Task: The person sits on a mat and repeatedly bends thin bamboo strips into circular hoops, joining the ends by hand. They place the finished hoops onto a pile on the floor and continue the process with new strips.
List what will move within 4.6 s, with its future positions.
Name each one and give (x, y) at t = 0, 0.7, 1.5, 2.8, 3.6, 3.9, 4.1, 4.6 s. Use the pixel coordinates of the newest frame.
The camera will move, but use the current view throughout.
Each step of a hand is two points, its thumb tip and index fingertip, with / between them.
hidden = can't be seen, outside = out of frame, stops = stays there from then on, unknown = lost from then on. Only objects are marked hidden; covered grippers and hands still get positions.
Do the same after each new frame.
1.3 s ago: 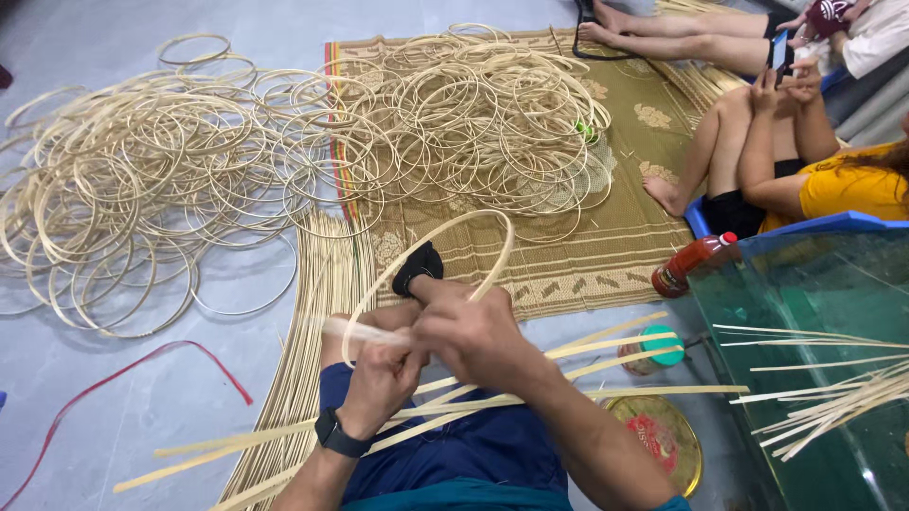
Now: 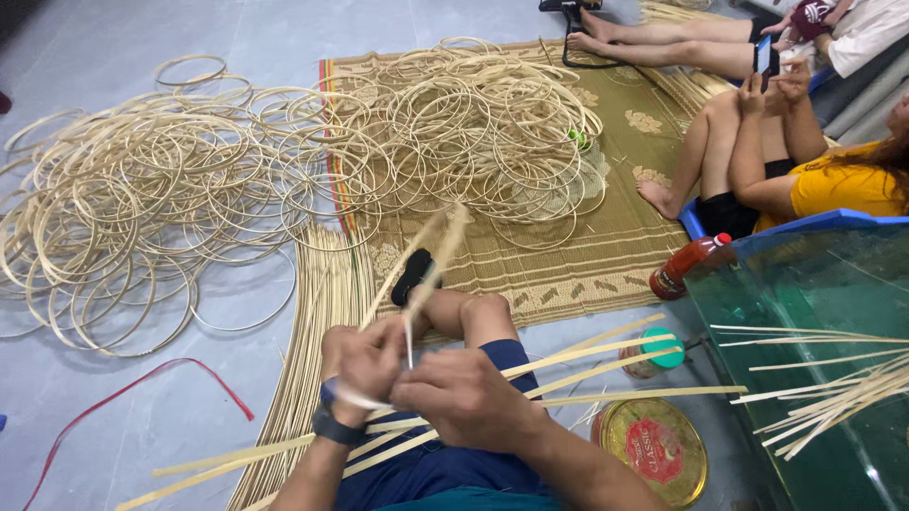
bamboo hoop: (405, 298) (405, 265) (402, 305) (443, 387) (423, 396) (456, 364) (431, 329) (438, 265)
thin bamboo binding strip: (408, 341) (394, 433) (390, 340) (396, 348) (386, 422) (368, 399) (327, 271) (402, 250)
left hand: (402, 326)/(411, 332) (387, 332)/(394, 311) (364, 339)/(358, 326) (395, 368)/(403, 367) (409, 355)/(401, 388) (389, 325)/(380, 342) (328, 277)/(326, 274) (406, 283)/(405, 268)
right hand: (421, 398)/(411, 395) (429, 377)/(419, 372) (451, 335)/(442, 337) (407, 350)/(416, 346) (414, 381)/(418, 376) (469, 327)/(462, 322) (591, 293)/(574, 273) (432, 293)/(415, 297)

